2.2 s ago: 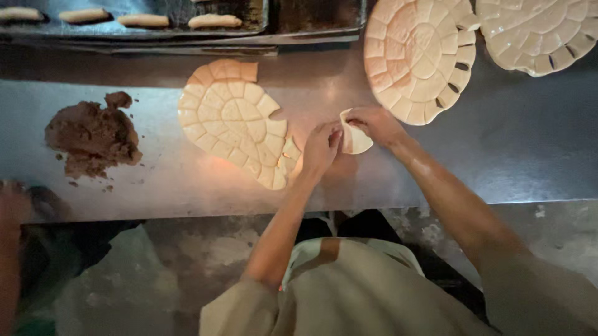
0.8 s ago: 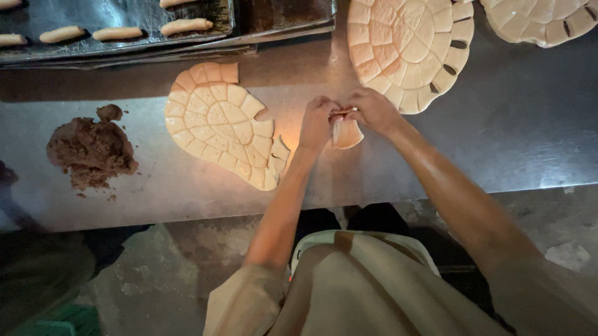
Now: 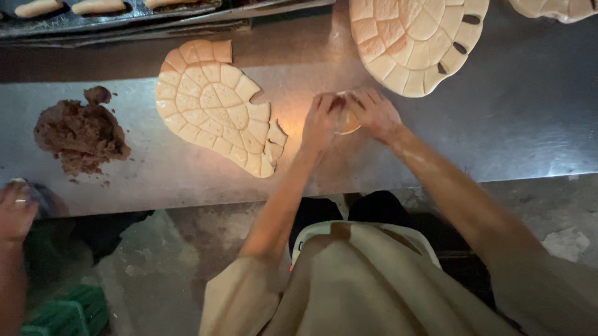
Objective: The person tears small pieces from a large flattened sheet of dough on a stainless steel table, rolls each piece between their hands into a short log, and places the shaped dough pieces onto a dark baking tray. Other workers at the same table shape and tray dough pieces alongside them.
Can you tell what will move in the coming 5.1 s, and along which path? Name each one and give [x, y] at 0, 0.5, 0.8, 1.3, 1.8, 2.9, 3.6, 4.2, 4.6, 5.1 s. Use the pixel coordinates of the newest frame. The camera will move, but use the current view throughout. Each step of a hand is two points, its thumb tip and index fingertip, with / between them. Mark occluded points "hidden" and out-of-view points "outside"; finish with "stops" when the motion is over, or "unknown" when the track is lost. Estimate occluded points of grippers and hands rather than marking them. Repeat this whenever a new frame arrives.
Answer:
pale dough piece rolled into a log: [348, 114] [348, 105] [344, 99] [346, 105] [345, 112] [348, 110] [363, 104] [354, 154] [351, 123] [356, 119]
left hand: [338, 114]/[342, 100] [336, 119]/[343, 98] [340, 127]/[344, 105] [341, 132]/[344, 113] [339, 139]/[345, 120] [336, 126]/[341, 111] [258, 163]/[262, 153] [322, 164]/[324, 144] [332, 135]/[330, 114] [276, 149]/[277, 135]
right hand: [358, 113]/[348, 95] [364, 117]/[351, 100] [360, 125]/[350, 108] [359, 128]/[352, 114] [361, 132]/[356, 121] [358, 122]/[355, 108] [349, 68]/[374, 54] [357, 155]/[369, 141] [357, 126]/[357, 111] [331, 81]/[355, 55]

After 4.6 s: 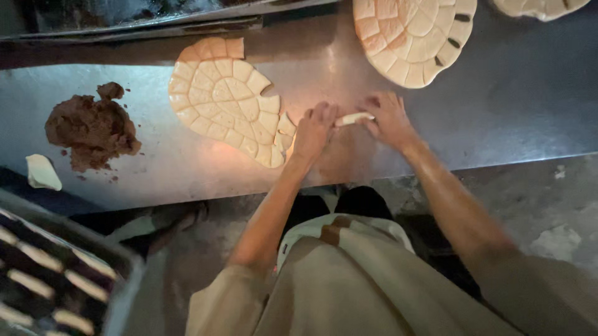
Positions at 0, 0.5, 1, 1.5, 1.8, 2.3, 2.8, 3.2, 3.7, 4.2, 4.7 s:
pale dough piece rolled into a log: [353, 119] [357, 116] [356, 140] [349, 152] [346, 147] [296, 104] [297, 33] outside outside outside outside
left hand: [336, 128]/[334, 108] [285, 140]/[286, 126] [321, 147]/[321, 129] [338, 160]/[336, 140] [336, 154]/[336, 139] [283, 116]/[283, 101] [223, 115]/[220, 103] [202, 168]/[202, 159] [188, 156]/[192, 149] [194, 162]/[198, 157] [276, 152]/[276, 141]
right hand: [360, 118]/[360, 104] [335, 78]/[356, 53] [358, 137]/[368, 114] [354, 162]/[358, 140] [348, 158]/[345, 140] [295, 106]/[288, 93] outside outside outside outside [286, 134]/[295, 122]

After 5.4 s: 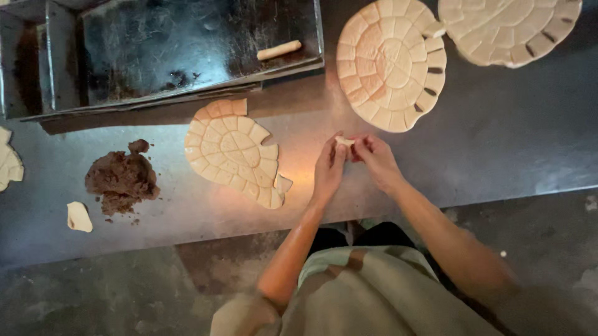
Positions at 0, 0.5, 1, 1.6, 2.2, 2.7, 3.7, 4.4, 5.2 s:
pale dough piece rolled into a log: [345, 142] [336, 164] [338, 162] [340, 161] [330, 149] [320, 137] [330, 146] [324, 162] [316, 181]
left hand: [341, 146]/[341, 135] [333, 163]/[325, 151] [306, 185]/[305, 176] [333, 163]/[332, 157] [317, 140]/[325, 149] [296, 119]/[300, 140] [312, 127]/[319, 150] [289, 125]/[302, 146] [297, 156]/[305, 157]
right hand: [351, 146]/[346, 143] [344, 152]/[346, 147] [325, 137]/[333, 112] [347, 162]/[346, 157] [326, 122]/[331, 136] [338, 107]/[328, 134] [335, 82]/[331, 106] [347, 125]/[334, 148] [327, 184]/[321, 174]

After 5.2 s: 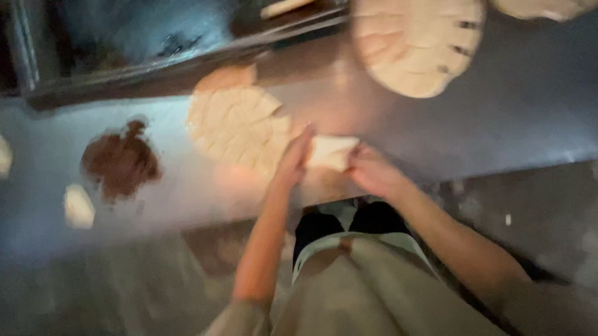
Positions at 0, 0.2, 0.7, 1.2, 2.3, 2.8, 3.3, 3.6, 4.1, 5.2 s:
pale dough piece rolled into a log: [332, 153] [304, 166] [299, 161] [346, 113] stops
small lump of brown filling: [136, 127] [136, 127] [136, 127] [136, 127] [136, 127] [137, 115] [184, 135] [199, 138] [257, 131] [189, 149]
left hand: [309, 127]/[318, 128] [294, 139]/[305, 148] [302, 125]/[310, 146] [312, 137]/[313, 133] [369, 154]/[370, 136] [209, 186]/[210, 174] [177, 153]/[180, 146] [183, 149]/[187, 145] [235, 138]/[238, 128] [171, 161]/[176, 154]
right hand: [345, 155]/[338, 145] [327, 172]/[320, 167] [313, 169]/[308, 162] [343, 148]/[343, 122] [287, 100]/[286, 86] [131, 129]/[116, 113] [174, 137]/[172, 131] [187, 143]/[182, 135] [253, 140]/[242, 128] [179, 155]/[177, 146]

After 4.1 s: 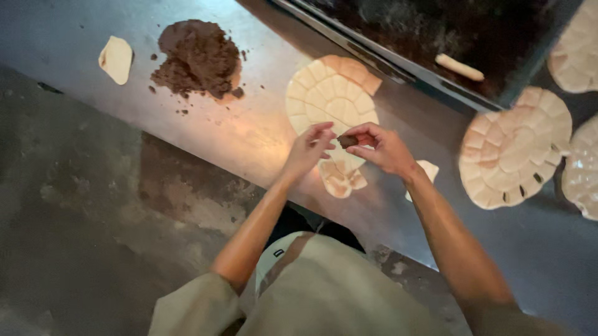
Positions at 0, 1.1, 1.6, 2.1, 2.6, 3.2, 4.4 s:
pale dough piece rolled into a log: [424, 175] [424, 175] [424, 175] [424, 175] [419, 186] [416, 184] [409, 181]
small lump of brown filling: [348, 141] [275, 107] [382, 149] [403, 162] [424, 174] [417, 172] [413, 169]
left hand: [330, 133]/[333, 125] [257, 107]/[262, 103] [261, 101]/[263, 93] [319, 147]/[321, 139] [410, 177]/[411, 164] [416, 181]/[421, 169] [393, 206]/[390, 194]
right hand: [351, 150]/[348, 134] [276, 112]/[278, 101] [386, 152]/[386, 145] [335, 160]/[332, 135] [422, 182]/[423, 172] [421, 184]/[424, 174] [412, 206]/[415, 194]

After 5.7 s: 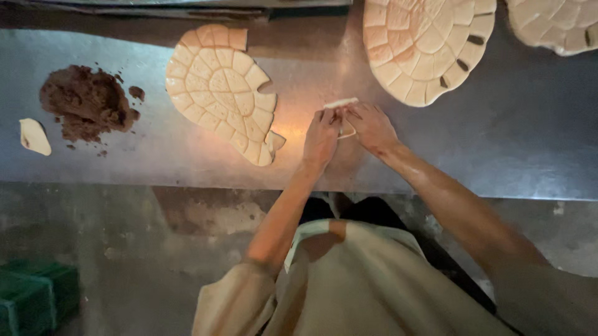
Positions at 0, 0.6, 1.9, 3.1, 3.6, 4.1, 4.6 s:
pale dough piece rolled into a log: [343, 110] [347, 119] [345, 112] [351, 151] [340, 122] [346, 136] [342, 157]
left hand: [336, 127]/[339, 112] [334, 137]/[341, 117] [329, 120]/[328, 97] [272, 154]/[279, 144] [331, 117]/[333, 105] [251, 145]/[256, 132] [313, 164]/[321, 144]
right hand: [357, 125]/[345, 112] [359, 130]/[351, 121] [351, 99]/[349, 78] [375, 158]/[395, 152] [350, 126]/[349, 112] [331, 91]/[355, 66] [364, 156]/[378, 139]

